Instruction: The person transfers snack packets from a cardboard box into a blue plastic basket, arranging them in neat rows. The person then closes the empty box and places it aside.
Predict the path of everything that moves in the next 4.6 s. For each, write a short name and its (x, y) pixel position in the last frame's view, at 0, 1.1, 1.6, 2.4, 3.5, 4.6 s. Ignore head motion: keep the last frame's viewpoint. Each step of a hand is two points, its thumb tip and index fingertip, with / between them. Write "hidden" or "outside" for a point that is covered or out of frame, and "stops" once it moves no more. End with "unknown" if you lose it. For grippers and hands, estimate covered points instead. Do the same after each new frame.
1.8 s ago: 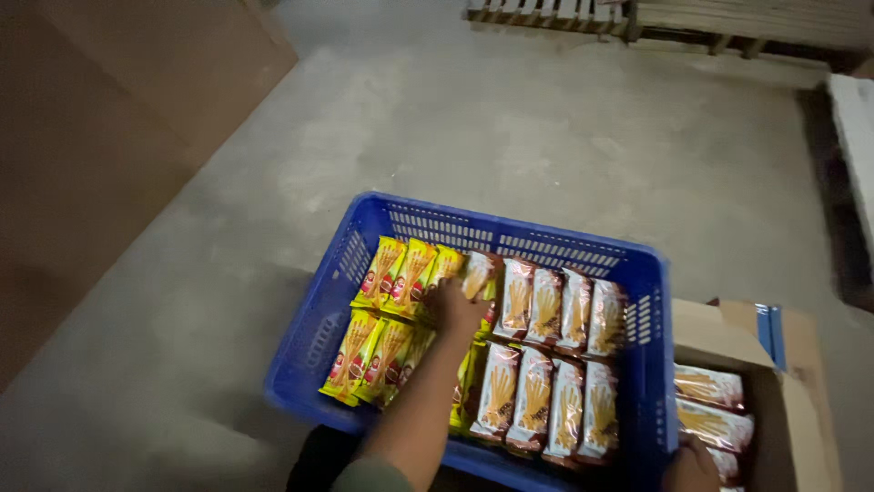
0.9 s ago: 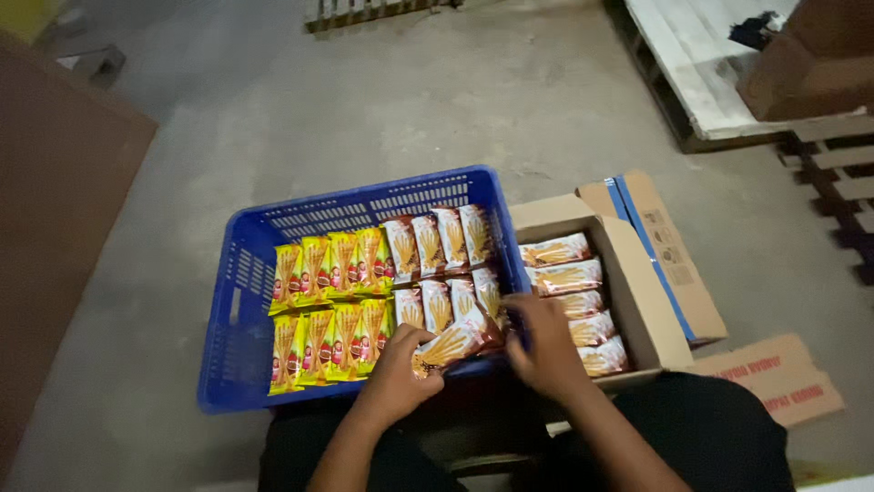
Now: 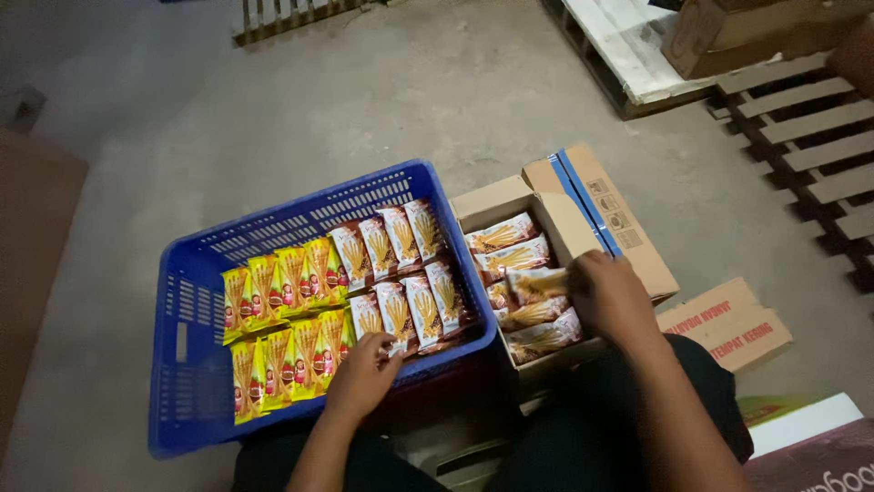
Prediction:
white and brown snack packet: (544, 283) (520, 282) stops
white and brown snack packet: (366, 317) (366, 317) (366, 317) (366, 317) (366, 326) (338, 301)
left hand: (402, 354)/(395, 340) (408, 350)/(403, 351) (405, 349)/(400, 358) (380, 329)/(382, 337) (356, 350)/(354, 337) (345, 329)/(323, 311)
right hand: (582, 292)/(575, 281) (505, 319)/(505, 269) (523, 353)/(494, 281) (498, 294)/(492, 297) (505, 296)/(503, 291) (505, 297)/(502, 291)

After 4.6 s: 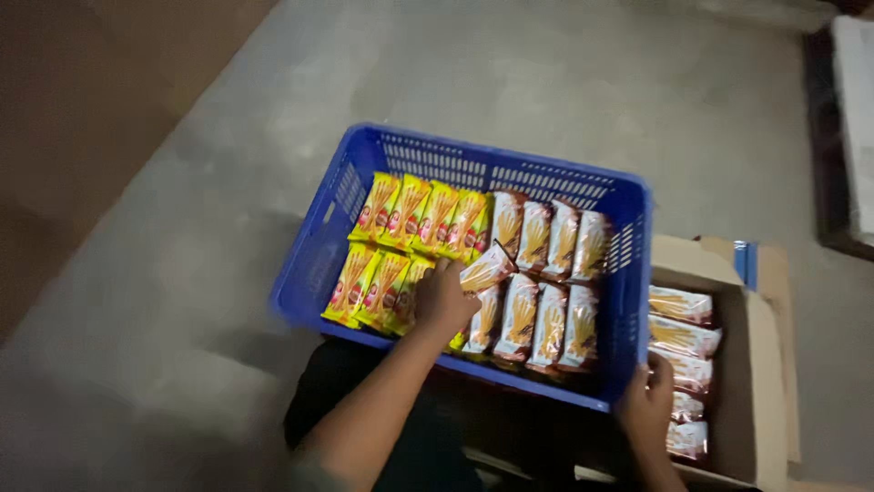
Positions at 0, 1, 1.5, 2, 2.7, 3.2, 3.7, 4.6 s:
white and brown snack packet: (485, 271) (633, 429) (712, 411) (655, 400) (653, 393) (658, 392) (687, 405) (687, 405)
left hand: (476, 300)/(462, 268) (611, 449)/(631, 384) (542, 365)/(532, 347) (542, 363)/(534, 355) (546, 361)/(536, 357) (545, 365)/(538, 355) (528, 353)/(526, 353) (512, 243)/(488, 217)
right hand: (642, 367)/(638, 357) (665, 461)/(655, 417) (757, 454)/(743, 413) (668, 424)/(675, 393) (616, 385)/(685, 393) (633, 383)/(690, 387) (648, 364)/(631, 369) (637, 355)/(638, 363)

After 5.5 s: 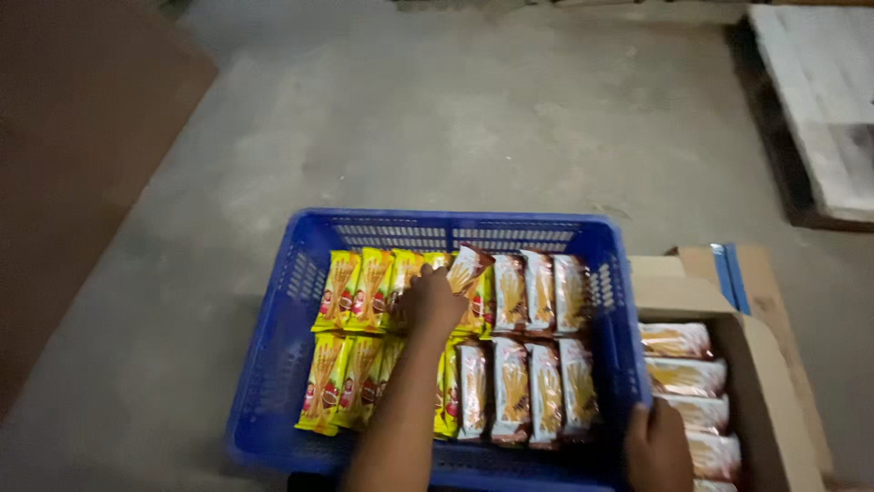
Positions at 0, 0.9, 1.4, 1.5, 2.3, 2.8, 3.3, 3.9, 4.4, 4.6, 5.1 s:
white and brown snack packet: (466, 272) outside outside outside outside outside outside outside outside outside outside
left hand: (459, 298)/(446, 281) outside/(585, 460) outside/(675, 459) outside/(623, 435) (574, 465)/(565, 451) (574, 464)/(569, 449) (586, 471)/(575, 457) stops
right hand: (642, 404)/(640, 414) outside/(650, 473) outside outside outside/(692, 480) outside/(681, 486) outside/(682, 480) outside/(686, 481) outside/(670, 427) outside/(663, 430) outside/(692, 471)

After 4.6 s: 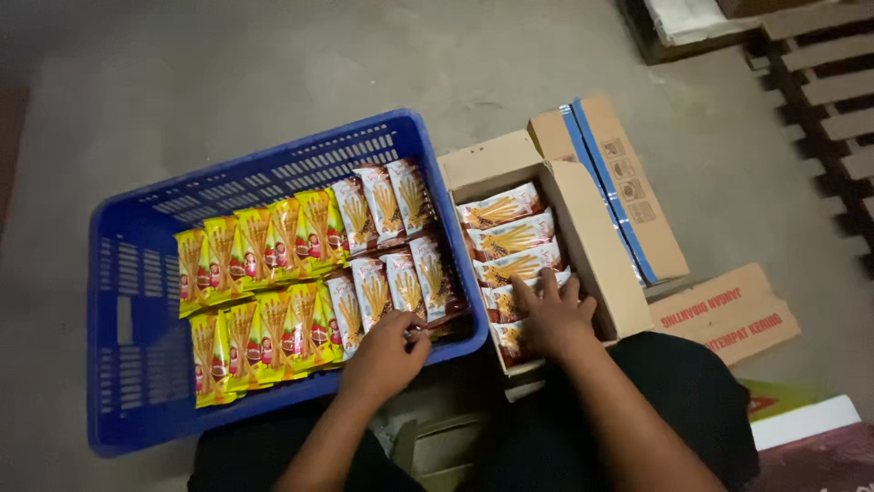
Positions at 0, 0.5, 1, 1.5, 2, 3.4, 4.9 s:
white and brown snack packet: (345, 316) (345, 316) (345, 316) (338, 320) (354, 310) (317, 325) (553, 223)
left hand: (427, 336)/(425, 329) (425, 333)/(423, 328) (418, 336)/(415, 334) (330, 308)/(333, 312) (354, 319)/(328, 285) (307, 360)/(292, 321) (411, 341)/(392, 353)
right hand: (525, 339)/(517, 280) (548, 330)/(551, 305) (541, 327)/(556, 308) (490, 269)/(493, 285) (500, 269)/(501, 265) (497, 275)/(501, 258) (577, 243)/(587, 227)

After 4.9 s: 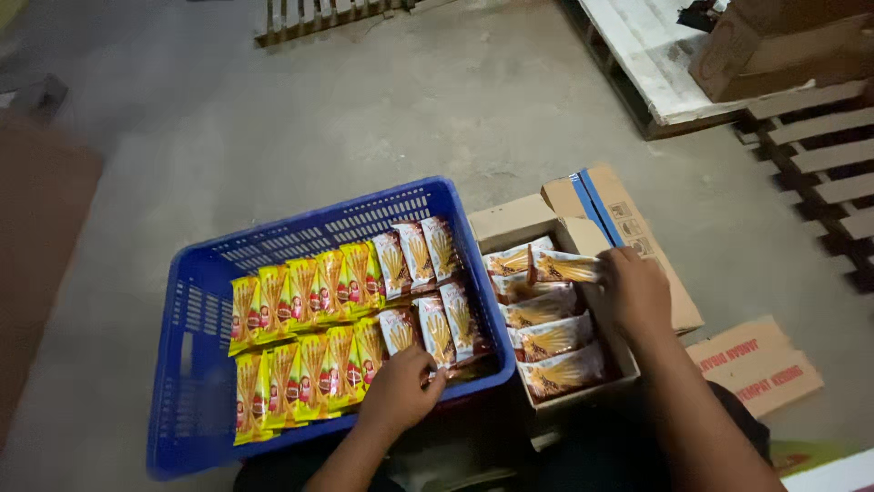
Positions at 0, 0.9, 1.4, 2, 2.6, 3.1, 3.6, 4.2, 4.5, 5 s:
white and brown snack packet: (568, 268) (524, 255) (518, 259) (521, 256) stops
white and brown snack packet: (399, 332) (399, 332) (399, 332) (399, 332) (399, 332) (400, 349) (405, 341) (388, 325) (374, 321) (386, 358)
left hand: (444, 371)/(426, 382) (437, 366)/(423, 379) (436, 368)/(424, 382) (436, 366)/(421, 380) (427, 363)/(416, 383) (392, 344)/(373, 343) (422, 344)/(372, 321) (391, 350)/(373, 341) (376, 343)/(361, 333) (377, 382)/(374, 351)
right hand: (591, 284)/(598, 271) (542, 271)/(528, 250) (545, 282)/(518, 252) (514, 296)/(502, 260) (499, 302)/(490, 297) (505, 299)/(499, 294) (507, 299)/(504, 304) (506, 297)/(502, 299) (509, 297)/(507, 300) (503, 319)/(500, 298)

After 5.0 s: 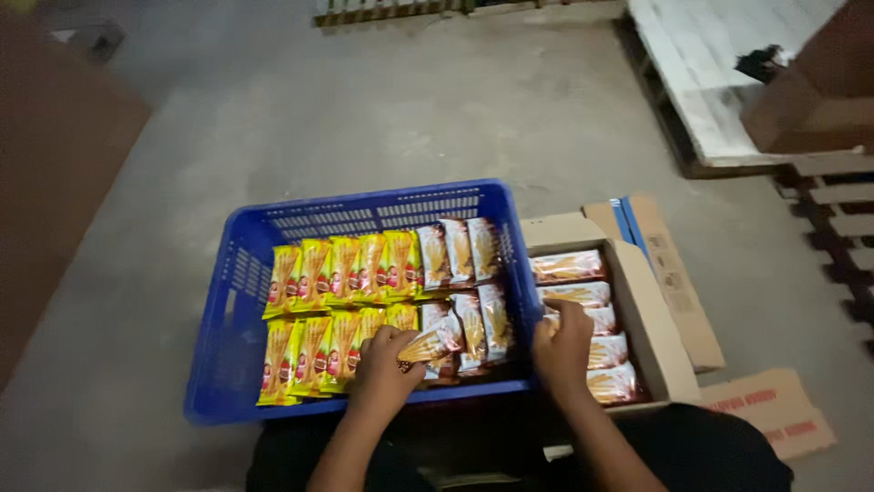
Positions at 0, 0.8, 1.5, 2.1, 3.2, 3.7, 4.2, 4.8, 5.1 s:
white and brown snack packet: (430, 343) (553, 393) (591, 291) (577, 292) stops
white and brown snack packet: (436, 321) (436, 321) (436, 321) (436, 321) (436, 321) (441, 339) (444, 339) (424, 335) (419, 333)
left hand: (419, 365)/(417, 335) (543, 436)/(537, 349) (493, 367)/(480, 374) (490, 370)/(482, 372) (488, 362)/(476, 366) (442, 329)/(429, 339) (461, 354)/(418, 311) (393, 357)/(413, 310) (384, 353)/(390, 324)
right hand: (547, 325)/(546, 304) (590, 414)/(576, 376) (636, 317)/(623, 281) (594, 305)/(588, 278) (565, 309)/(563, 300) (550, 326)/(552, 316) (557, 331)/(557, 321) (558, 331)/(558, 333) (561, 332)/(560, 334)

